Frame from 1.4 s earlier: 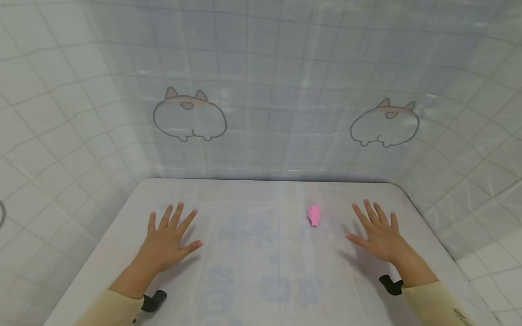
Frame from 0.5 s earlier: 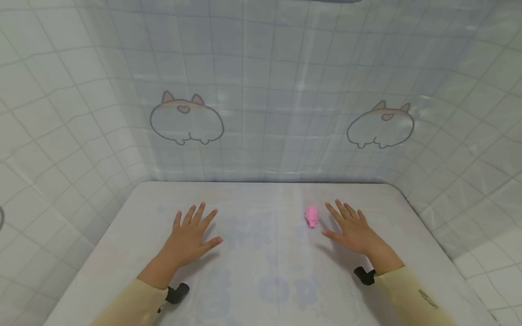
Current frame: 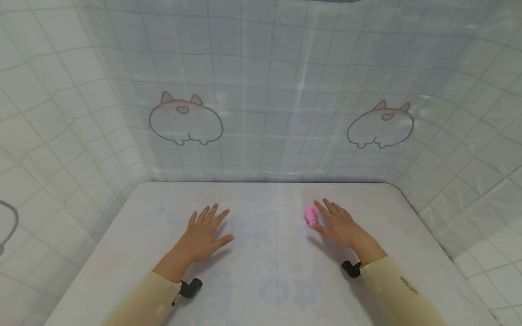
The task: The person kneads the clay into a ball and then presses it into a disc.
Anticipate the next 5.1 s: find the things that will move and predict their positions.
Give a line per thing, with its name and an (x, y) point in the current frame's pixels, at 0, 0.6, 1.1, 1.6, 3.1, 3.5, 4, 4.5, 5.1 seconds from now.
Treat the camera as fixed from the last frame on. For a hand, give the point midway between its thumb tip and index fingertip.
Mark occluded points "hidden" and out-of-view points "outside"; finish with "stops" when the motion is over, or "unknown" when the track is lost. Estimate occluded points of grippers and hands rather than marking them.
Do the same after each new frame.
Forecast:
pink clay lump: (311, 216) (311, 216) (308, 213) (302, 213) (261, 224) (258, 226) (260, 230) stops
left hand: (223, 225) (233, 222) (241, 222) (251, 220) (245, 200) (242, 200) (244, 201) (242, 200) (236, 194)
right hand: (309, 215) (301, 212) (300, 213) (292, 214) (251, 232) (248, 232) (265, 196) (261, 194) (259, 203)

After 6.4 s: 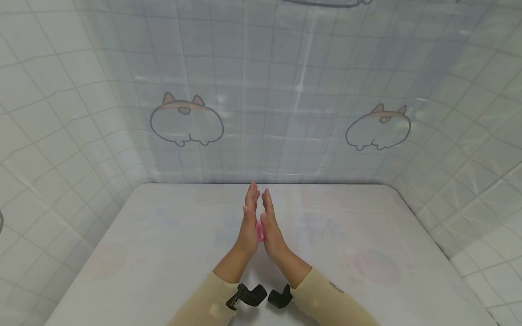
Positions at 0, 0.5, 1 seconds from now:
left hand: (243, 194) (246, 195) (256, 204)
right hand: (258, 200) (263, 204) (272, 199)

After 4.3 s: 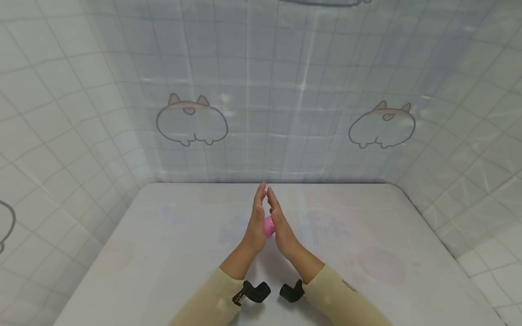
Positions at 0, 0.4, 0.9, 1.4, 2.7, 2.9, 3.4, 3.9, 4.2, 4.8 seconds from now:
pink clay lump: (269, 226) (267, 228) (276, 226) (277, 221) (279, 222) (281, 221) (280, 220) (274, 224) (268, 227) (270, 231)
left hand: (255, 194) (251, 195) (263, 204) (262, 198) (264, 198) (268, 200) (266, 199) (257, 197) (251, 193) (254, 198)
right hand: (265, 198) (267, 200) (278, 186) (276, 187) (283, 189) (284, 185) (277, 186) (269, 197) (264, 207) (269, 209)

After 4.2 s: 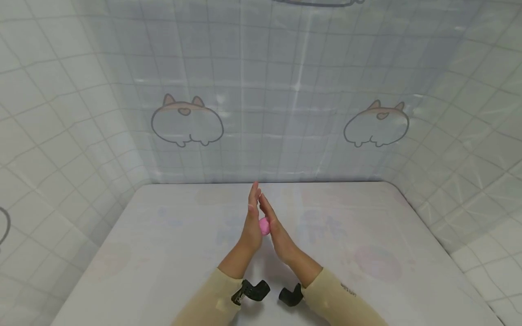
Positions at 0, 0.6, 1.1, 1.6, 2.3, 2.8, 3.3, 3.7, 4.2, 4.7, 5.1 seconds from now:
pink clay lump: (264, 226) (266, 230) (273, 228) (275, 224) (270, 222) (265, 222) (268, 225) (274, 226) (271, 227) (264, 226) (261, 226)
left hand: (246, 193) (250, 198) (262, 204) (263, 206) (253, 194) (248, 190) (253, 199) (262, 207) (252, 205) (243, 194) (245, 192)
right hand: (260, 207) (265, 209) (275, 193) (279, 187) (268, 195) (265, 202) (270, 199) (271, 193) (266, 196) (261, 206) (259, 210)

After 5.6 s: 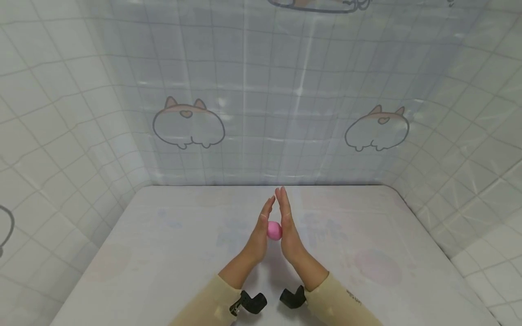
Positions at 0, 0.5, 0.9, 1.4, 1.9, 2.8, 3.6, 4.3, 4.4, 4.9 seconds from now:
left hand: (261, 205) (269, 211) (262, 206) (257, 198) (255, 199) (272, 212) (258, 203) (254, 202) (254, 204) (261, 210)
right hand: (277, 200) (281, 190) (272, 199) (271, 207) (272, 208) (282, 191) unknown

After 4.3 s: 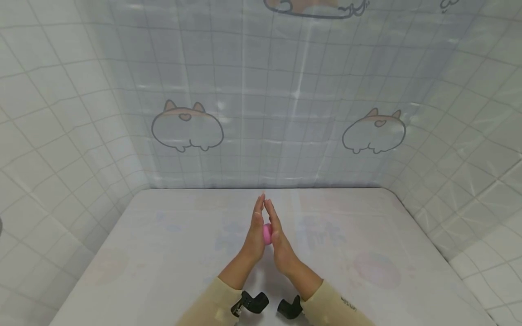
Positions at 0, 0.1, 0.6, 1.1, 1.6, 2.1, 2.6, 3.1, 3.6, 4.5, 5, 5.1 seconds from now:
left hand: (254, 203) (254, 205) (260, 210) (260, 213) (252, 206) (251, 200) (261, 208) (265, 214) (250, 206) (257, 208) (264, 215) (264, 216)
right hand: (265, 217) (266, 216) (273, 206) (271, 197) (265, 208) (267, 213) (277, 198) (273, 191) (261, 206) (270, 205) (278, 193) (277, 194)

